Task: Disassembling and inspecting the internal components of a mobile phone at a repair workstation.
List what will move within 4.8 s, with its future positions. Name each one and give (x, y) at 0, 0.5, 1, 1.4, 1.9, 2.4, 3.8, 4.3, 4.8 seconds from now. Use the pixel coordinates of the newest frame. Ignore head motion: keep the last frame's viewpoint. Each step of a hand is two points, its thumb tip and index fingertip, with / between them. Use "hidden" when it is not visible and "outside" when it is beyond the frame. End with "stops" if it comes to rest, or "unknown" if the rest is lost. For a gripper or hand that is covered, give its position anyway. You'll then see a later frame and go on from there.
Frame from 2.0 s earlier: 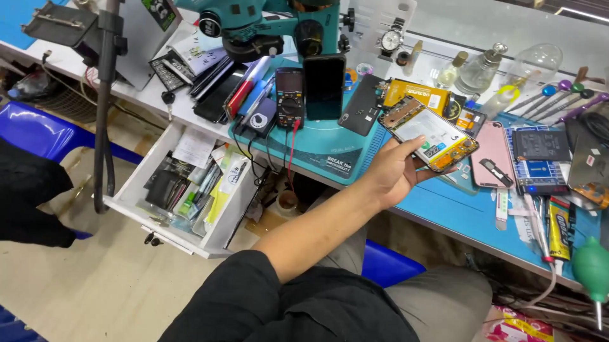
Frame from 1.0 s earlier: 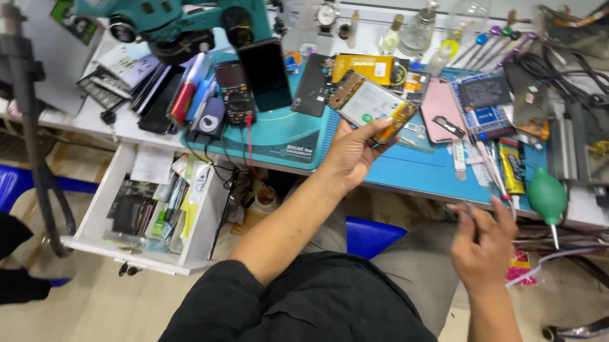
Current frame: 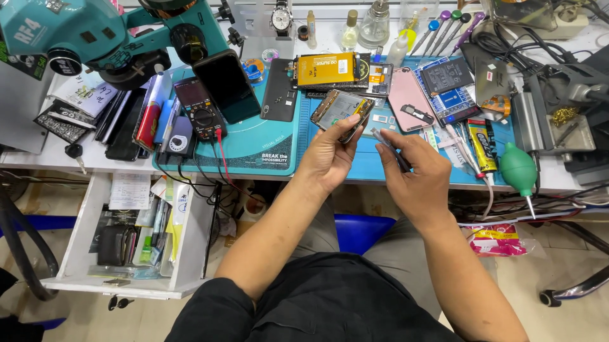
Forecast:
white smartphone with exposed battery: (343, 114) (345, 113) (337, 104) (340, 108) (347, 111) (348, 113) (344, 120) (351, 125) (353, 116)
left hand: (356, 117)/(342, 111) (361, 118)/(346, 109) (370, 126)/(337, 99) (373, 132)/(339, 104) (377, 135)/(343, 107) (381, 135)/(344, 108) (367, 134)/(343, 113) (318, 133)/(330, 107) (326, 110)/(324, 106)
right hand: (381, 143)/(381, 132) (385, 141)/(376, 135) (384, 144)/(373, 143) (385, 146)/(375, 145) (395, 147)/(384, 144) (394, 148)/(385, 146) (380, 148)/(377, 141) (390, 150)/(386, 146) (372, 149)/(374, 149)

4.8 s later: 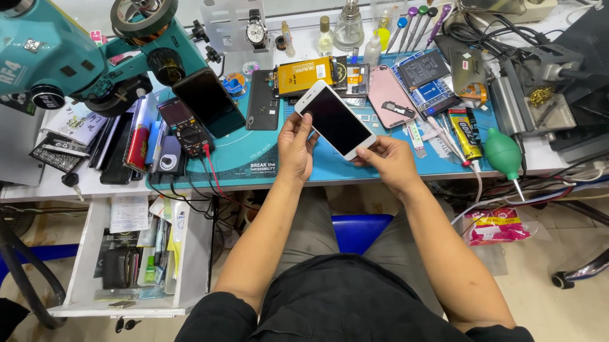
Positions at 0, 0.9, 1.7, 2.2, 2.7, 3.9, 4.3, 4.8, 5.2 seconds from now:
white smartphone with exposed battery: (335, 120) (340, 121) (340, 121) (339, 124) (343, 120) (327, 128) (322, 118) stops
left hand: (308, 117)/(306, 113) (318, 125)/(311, 112) (311, 120)/(312, 111) (314, 121)/(308, 114) (320, 125)/(291, 99) (355, 143)/(335, 102) (365, 137)/(343, 110) (369, 135)/(346, 110) (370, 134)/(347, 112)
right hand: (357, 150)/(359, 149) (362, 151)/(363, 149) (361, 150)/(363, 149) (360, 152)/(362, 151) (364, 151)/(366, 150) (374, 140)/(367, 137) (377, 145)/(361, 135) (381, 150)/(367, 124) (380, 153)/(362, 127)

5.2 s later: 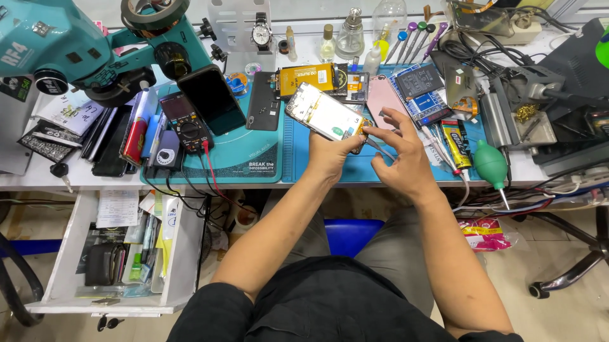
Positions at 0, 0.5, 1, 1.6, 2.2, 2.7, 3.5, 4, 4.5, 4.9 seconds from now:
gray charging cable: (374, 144) (373, 143) (373, 142) (373, 148) (358, 153) (359, 155) (358, 156) (357, 154) stops
left hand: (371, 138)/(349, 115) (374, 147)/(358, 117) (374, 136)/(352, 111) (374, 144)/(353, 119) (356, 150)/(338, 127) (354, 148)/(339, 125) (356, 150)/(338, 127) (355, 150)/(338, 127) (355, 150)/(336, 126) (352, 144)/(332, 123)
right hand: (379, 156)/(364, 130) (365, 127)/(339, 108) (379, 143)/(375, 139) (370, 149)/(371, 145) (356, 155)/(356, 152) (356, 157)/(357, 153) (356, 158)/(357, 153) (354, 152)/(356, 153) (352, 152)/(354, 153) (349, 150)/(351, 150)

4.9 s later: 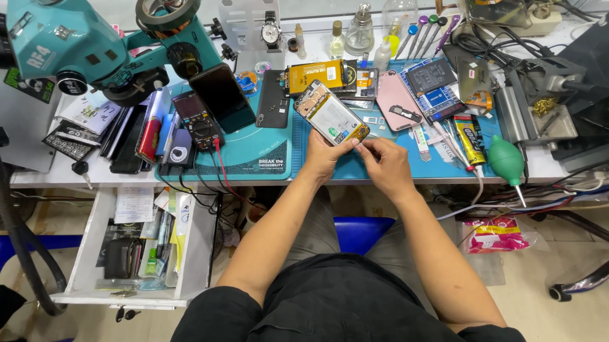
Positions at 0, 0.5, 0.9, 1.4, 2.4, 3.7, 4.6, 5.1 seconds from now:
white smartphone with exposed battery: (332, 116) (333, 117) (334, 118) (334, 120) (335, 120) (335, 117) (356, 104) (402, 113)
gray charging cable: (363, 147) (362, 151) (363, 152) (363, 154) (363, 153) (359, 163) (394, 150) (447, 142)
left hand: (359, 140)/(338, 119) (361, 144)/(339, 121) (360, 147)/(339, 121) (360, 146)/(338, 120) (361, 146)/(339, 121) (360, 141)/(341, 119) (311, 101)/(369, 101) (352, 93)/(404, 85)
right hand: (356, 146)/(358, 146) (359, 153)/(361, 148) (359, 154)/(361, 149) (359, 155)/(362, 149) (359, 154)/(362, 149) (356, 166)/(358, 160) (371, 147)/(384, 129) (416, 131)/(408, 129)

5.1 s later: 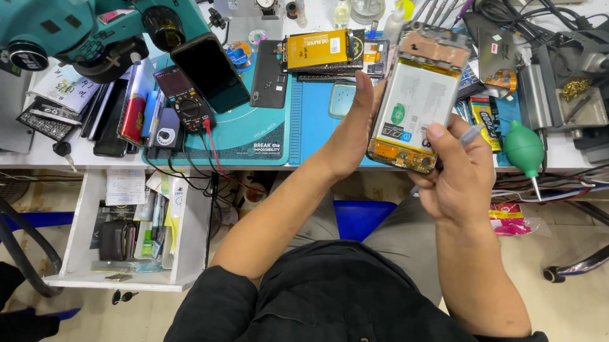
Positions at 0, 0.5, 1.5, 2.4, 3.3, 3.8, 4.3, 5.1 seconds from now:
white smartphone with exposed battery: (418, 99) (462, 98) (459, 98) (466, 100) (468, 111) (460, 105) (442, 111) (446, 111)
gray charging cable: (469, 136) (487, 147) (474, 148) (468, 164) (454, 181) (474, 162) (474, 150) (475, 149)
left hand: (360, 76)/(423, 64) (373, 138)/(376, 113) (372, 136)/(372, 120) (365, 132)/(368, 126) (367, 130)/(372, 128) (365, 132)/(369, 133) (363, 128)/(369, 118) (355, 126)/(381, 125)
right hand: (434, 121)/(424, 118) (448, 134)/(448, 118) (437, 135)/(438, 124) (429, 144)/(437, 138) (420, 158)/(434, 150) (433, 146)/(439, 130) (435, 141)/(436, 120) (437, 136)/(440, 120)

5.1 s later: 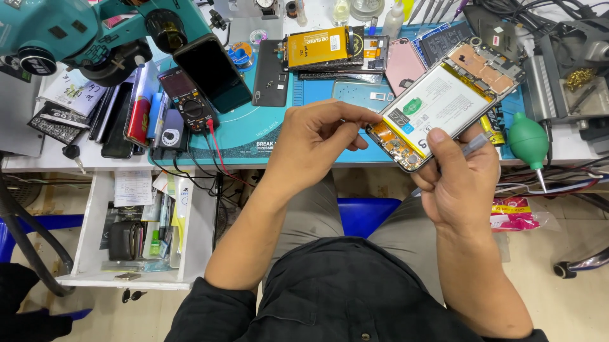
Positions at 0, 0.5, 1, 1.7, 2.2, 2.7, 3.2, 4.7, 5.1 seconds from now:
white smartphone with exposed battery: (444, 106) (465, 92) (464, 93) (463, 92) (458, 91) (446, 104) (446, 103) (441, 113) (444, 109)
left hand: (353, 123)/(378, 122) (383, 161)/(406, 135) (382, 156)/(408, 135) (378, 155)/(408, 134) (382, 158)/(405, 130) (354, 111)/(351, 83) (360, 113)/(347, 83) (361, 113)/(348, 87) (364, 117)/(349, 91)
right hand: (436, 132)/(439, 116) (443, 129)/(445, 113) (441, 129)/(444, 105) (440, 126)/(444, 101) (443, 122)/(444, 103) (436, 126)/(438, 127) (431, 130)/(434, 127) (436, 130)/(436, 131) (426, 129)/(430, 129)

